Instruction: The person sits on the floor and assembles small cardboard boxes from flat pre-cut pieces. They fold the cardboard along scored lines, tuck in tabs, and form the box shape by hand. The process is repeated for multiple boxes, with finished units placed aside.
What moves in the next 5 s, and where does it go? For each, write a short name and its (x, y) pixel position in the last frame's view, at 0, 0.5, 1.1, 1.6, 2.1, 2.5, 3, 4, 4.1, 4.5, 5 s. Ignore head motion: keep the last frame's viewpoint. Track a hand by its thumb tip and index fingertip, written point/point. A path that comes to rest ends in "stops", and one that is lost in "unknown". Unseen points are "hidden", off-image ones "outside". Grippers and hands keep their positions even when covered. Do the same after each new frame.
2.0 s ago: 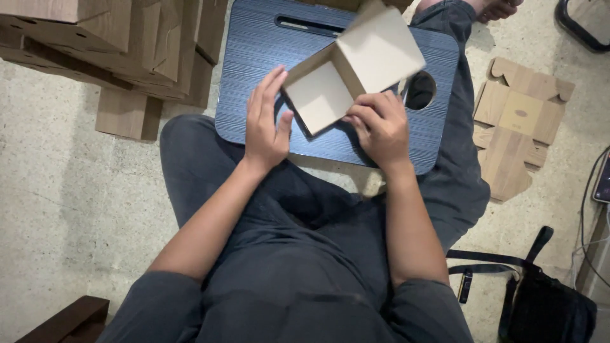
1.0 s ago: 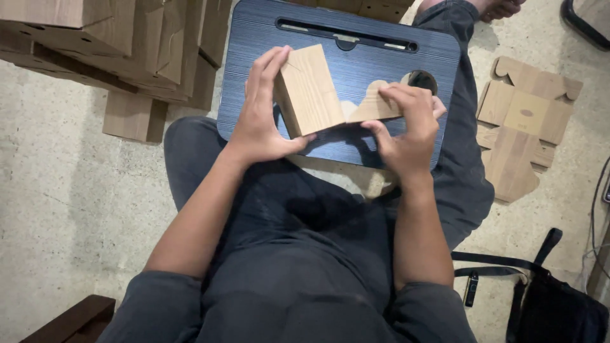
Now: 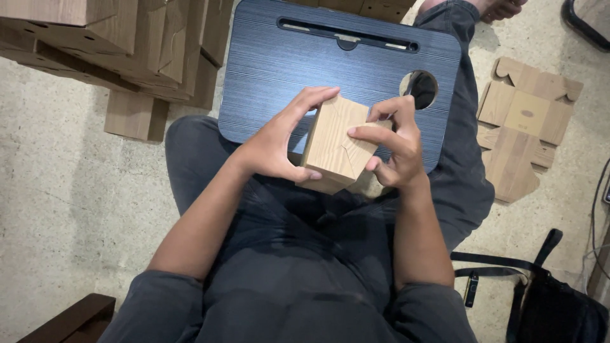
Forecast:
folded wood-grain cardboard box: (338, 143) (339, 148) (338, 125) (323, 116) (329, 121) (332, 118) (331, 121) (338, 115) (338, 115) (328, 118) (331, 118)
left hand: (325, 181)/(336, 92) (331, 174)/(340, 95) (335, 150)/(305, 74) (312, 120)/(282, 72) (315, 116)/(295, 78) (320, 115)/(298, 78) (303, 104)/(308, 80) (301, 114)/(321, 84) (302, 131)/(308, 77) (311, 127)/(296, 71) (313, 117)/(304, 71)
right hand: (371, 172)/(350, 132) (371, 163)/(354, 101) (367, 133)/(357, 79) (339, 140)/(338, 116) (351, 125)/(340, 120) (348, 128)/(342, 119) (381, 178)/(375, 91) (351, 160)/(373, 83) (356, 142)/(379, 77) (350, 132)/(357, 79) (359, 126)/(366, 78)

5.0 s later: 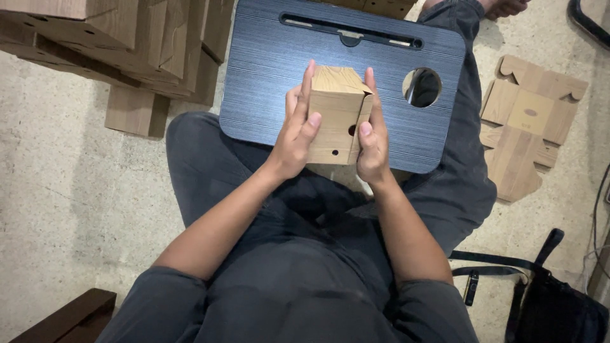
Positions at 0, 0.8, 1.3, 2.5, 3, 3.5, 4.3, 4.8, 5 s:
folded wood-grain cardboard box: (336, 114) (337, 117) (316, 118) (107, 120) (114, 112) (130, 100) stops
flat die-cut cardboard box blank: (528, 124) (528, 124) (528, 124) (528, 124) (528, 124) (528, 124) (528, 124) (534, 110) (533, 115)
left hand: (317, 113)/(309, 66) (321, 119)/(307, 69) (298, 138)/(273, 83) (133, 139)/(81, 132) (140, 134)/(84, 126) (188, 146)/(177, 136) (310, 121)/(309, 105) (323, 119)/(324, 102) (325, 115)/(327, 98)
right hand: (363, 123)/(371, 74) (360, 132)/(370, 79) (336, 156)/(341, 90) (280, 164)/(278, 121) (279, 167)/(271, 127) (385, 96)/(394, 67) (478, 55)/(504, 29) (507, 82)/(506, 79) (519, 87)/(519, 91)

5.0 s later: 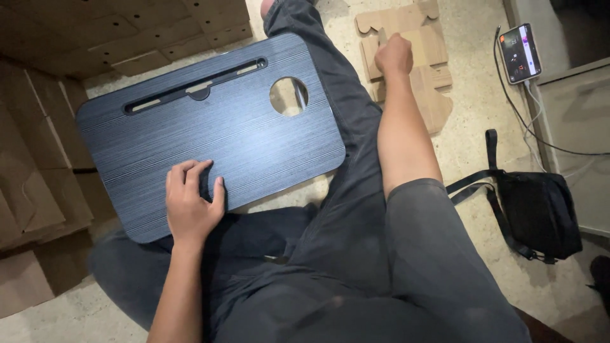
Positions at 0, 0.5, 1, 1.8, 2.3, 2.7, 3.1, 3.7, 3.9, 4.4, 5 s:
flat die-cut cardboard box blank: (410, 65) (430, 55) (267, 82) (196, 149) (166, 164) (164, 164) (163, 166) (160, 166) (162, 165) (162, 166) (168, 163)
left hand: (217, 177)/(208, 163) (219, 174)/(212, 162) (170, 165)/(170, 143) (136, 176)/(121, 157) (241, 159)/(211, 124) (239, 148)/(214, 123) (249, 147)/(227, 114) (251, 152)/(229, 113) stops
right hand: (387, 46)/(390, 48) (461, 24)/(452, 26) (347, 88)/(352, 75) (305, 110)/(306, 82) (290, 124)/(276, 91) (256, 158)/(244, 121) (257, 171)/(256, 132) (235, 142)/(239, 98) (246, 160)/(253, 119) (235, 144)/(239, 102) (251, 170)/(255, 127)

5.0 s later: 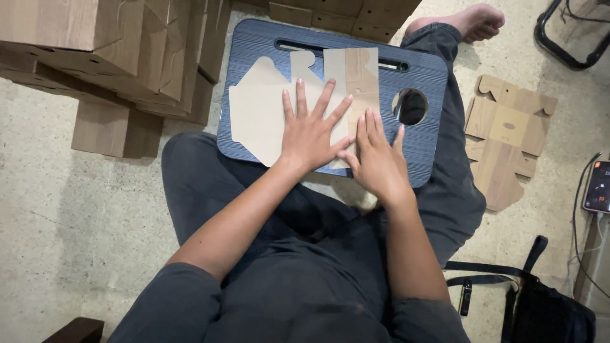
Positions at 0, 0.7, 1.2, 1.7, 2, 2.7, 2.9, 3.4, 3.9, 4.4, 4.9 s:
flat die-cut cardboard box blank: (307, 110) (307, 110) (332, 106) (319, 110) (316, 110) (321, 111) (320, 110) (321, 111) (322, 111) (325, 109) (325, 104)
left hand: (353, 139)/(351, 98) (333, 123)/(340, 92) (321, 154)/(318, 113) (264, 80)/(295, 81) (310, 126)/(292, 87) (332, 139)/(323, 101) (334, 139)/(323, 100) (332, 141)/(323, 101) (333, 139)/(301, 95) (332, 131)/(299, 92) (370, 124)/(361, 111)
right hand: (338, 153)/(360, 119) (350, 153)/(367, 115) (425, 128)/(424, 114) (326, 161)/(337, 119) (321, 162)/(334, 121) (324, 136)/(344, 100) (323, 153)/(343, 119) (320, 126)/(344, 92) (344, 146)/(362, 118) (348, 136)/(365, 109) (389, 129)/(364, 111)

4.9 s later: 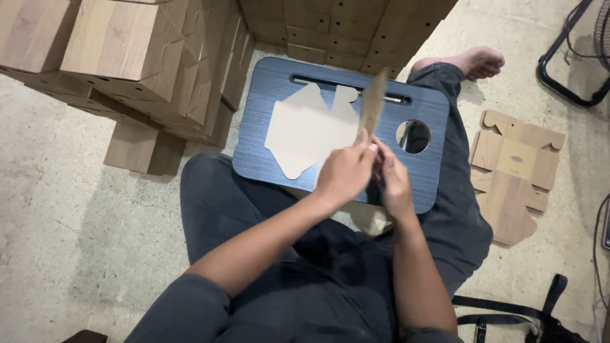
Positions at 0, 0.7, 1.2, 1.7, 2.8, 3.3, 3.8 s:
flat die-cut cardboard box blank: (334, 131) (338, 142) (340, 141) (348, 139) stops
left hand: (374, 150)/(367, 139) (285, 136)/(259, 115) (285, 123)/(290, 113) (350, 162)/(343, 130) (362, 160)/(340, 124) (369, 133)/(338, 100) (364, 193)/(337, 147)
right hand: (392, 156)/(370, 140) (402, 154)/(396, 149) (390, 152)/(395, 139) (369, 154)/(390, 136) (345, 158)/(352, 130) stops

